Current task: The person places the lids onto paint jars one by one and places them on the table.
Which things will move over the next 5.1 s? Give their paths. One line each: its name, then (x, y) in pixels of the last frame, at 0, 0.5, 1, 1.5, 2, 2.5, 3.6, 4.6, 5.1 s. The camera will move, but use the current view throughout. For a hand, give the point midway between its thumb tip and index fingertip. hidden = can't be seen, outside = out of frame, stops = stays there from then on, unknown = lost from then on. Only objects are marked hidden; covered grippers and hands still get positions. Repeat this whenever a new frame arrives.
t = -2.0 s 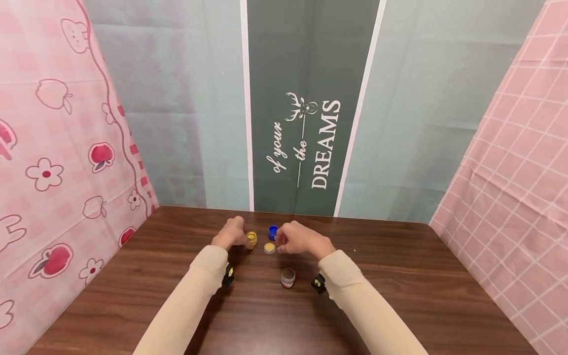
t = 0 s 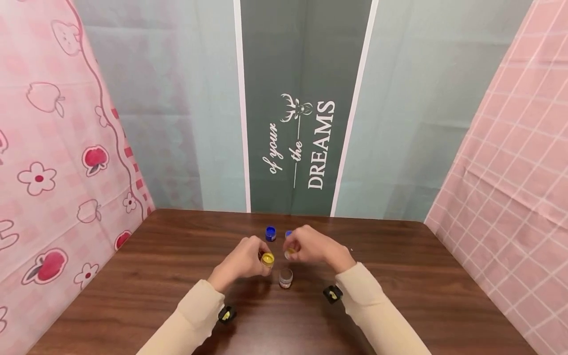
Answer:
yellow paint jar: (267, 261) (272, 266) stops
clear lid with yellow paint: (290, 253) (291, 260) (291, 261) (289, 261) (286, 260) (286, 259) (279, 266) stops
left hand: (274, 269) (278, 275) (278, 275) (279, 276) (280, 276) stops
right hand: (292, 257) (294, 265) (293, 266) (292, 266) (290, 265) (290, 265) (283, 271) stops

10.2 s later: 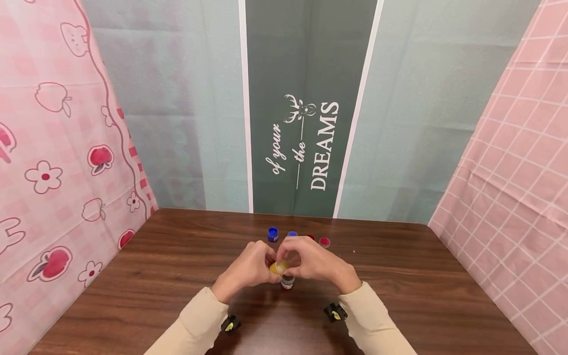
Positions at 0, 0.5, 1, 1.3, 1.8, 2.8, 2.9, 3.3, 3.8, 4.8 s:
yellow paint jar: (275, 269) (275, 269) (276, 269) (276, 270) (273, 266) (247, 252) stops
clear lid with yellow paint: (280, 266) (280, 266) (281, 267) (280, 268) (277, 264) (247, 248) stops
left hand: (284, 278) (285, 278) (286, 278) (286, 278) (283, 274) (250, 258) (249, 258) (262, 246) (273, 242) (275, 243)
right hand: (287, 273) (285, 271) (285, 270) (283, 272) (282, 265) (302, 250) (302, 250) (304, 250) (303, 252) (295, 234)

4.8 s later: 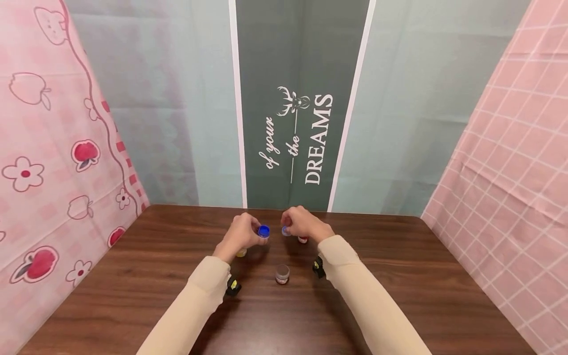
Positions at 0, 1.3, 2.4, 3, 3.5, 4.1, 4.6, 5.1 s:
blue paint jar: (264, 234) (265, 252) (277, 265) (278, 270) (277, 270) (277, 273) stops
clear lid with blue paint: (287, 231) (287, 235) (290, 256) (291, 262) (288, 263) (283, 269) stops
left hand: (269, 238) (272, 257) (282, 273) (284, 279) (284, 278) (285, 281) stops
right hand: (290, 230) (289, 237) (291, 262) (294, 267) (291, 269) (285, 274) stops

